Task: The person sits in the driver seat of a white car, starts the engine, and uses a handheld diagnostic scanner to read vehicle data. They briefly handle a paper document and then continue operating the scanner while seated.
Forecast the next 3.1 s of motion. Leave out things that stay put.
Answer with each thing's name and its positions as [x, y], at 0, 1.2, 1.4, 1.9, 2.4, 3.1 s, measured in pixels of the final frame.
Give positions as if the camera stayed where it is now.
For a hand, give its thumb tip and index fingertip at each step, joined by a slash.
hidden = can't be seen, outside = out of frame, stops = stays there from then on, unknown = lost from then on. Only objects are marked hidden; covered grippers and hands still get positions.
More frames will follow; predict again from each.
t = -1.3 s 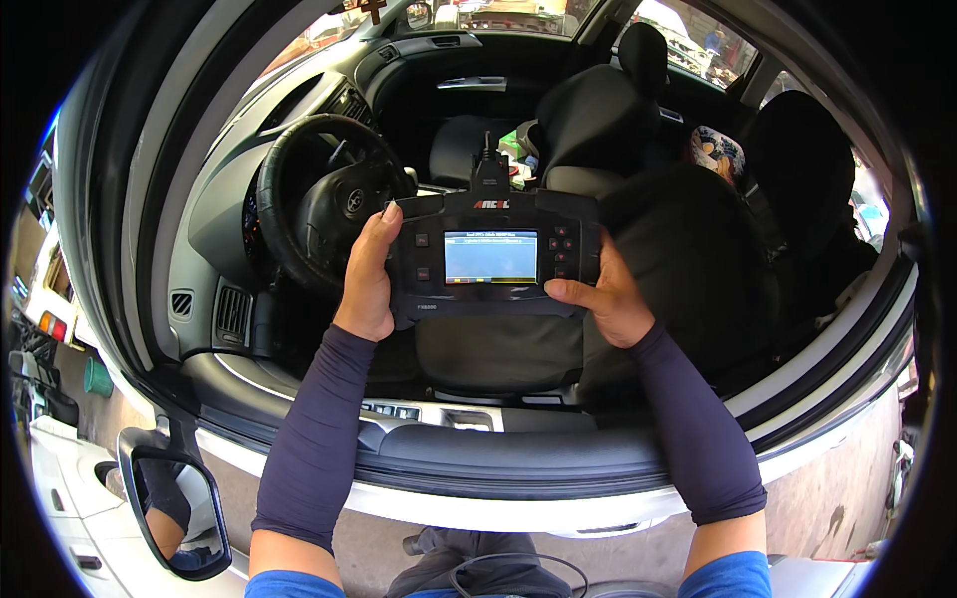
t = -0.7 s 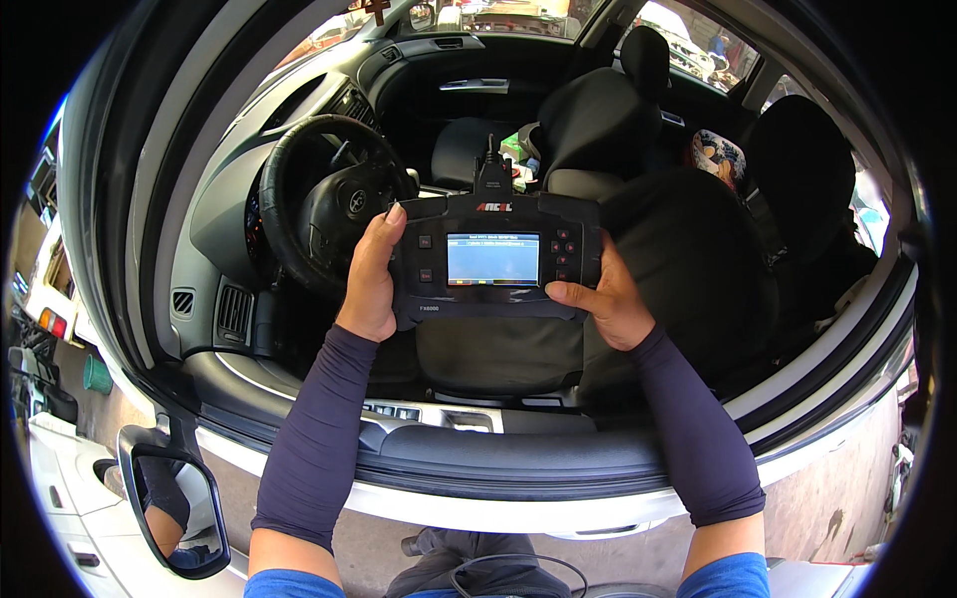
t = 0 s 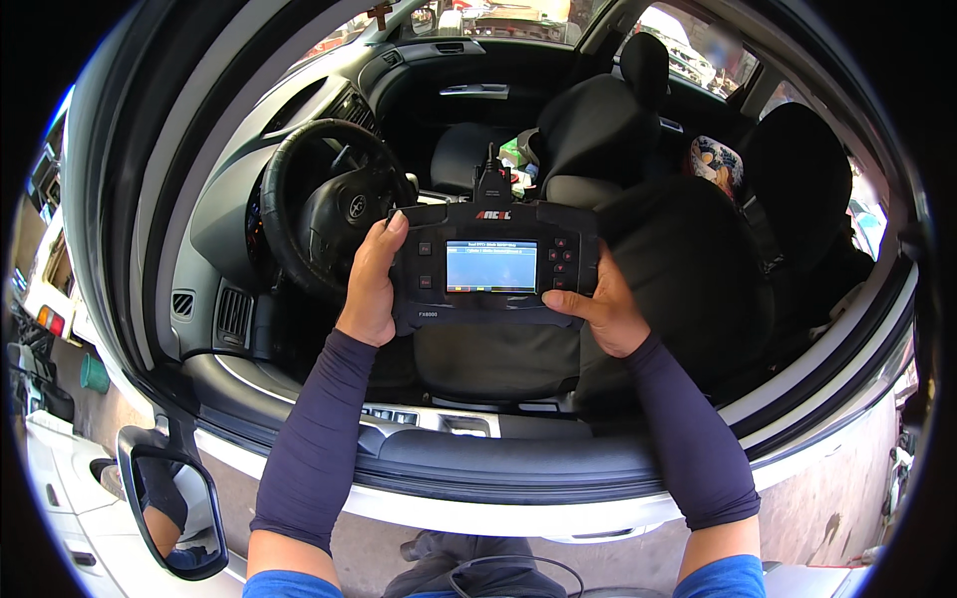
black handheld diagnostic scanner: [493, 265] [486, 260] [475, 242] [462, 229] [444, 219] [483, 253]
left hand: [399, 216]/[423, 225] [373, 212]/[411, 208] [365, 207]/[390, 202] [368, 206]/[379, 197] [356, 201]/[374, 201] [371, 206]/[415, 208]
right hand: [547, 295]/[561, 235] [593, 244]/[603, 218] [673, 379]/[662, 336] [582, 588]/[573, 593] outside outside

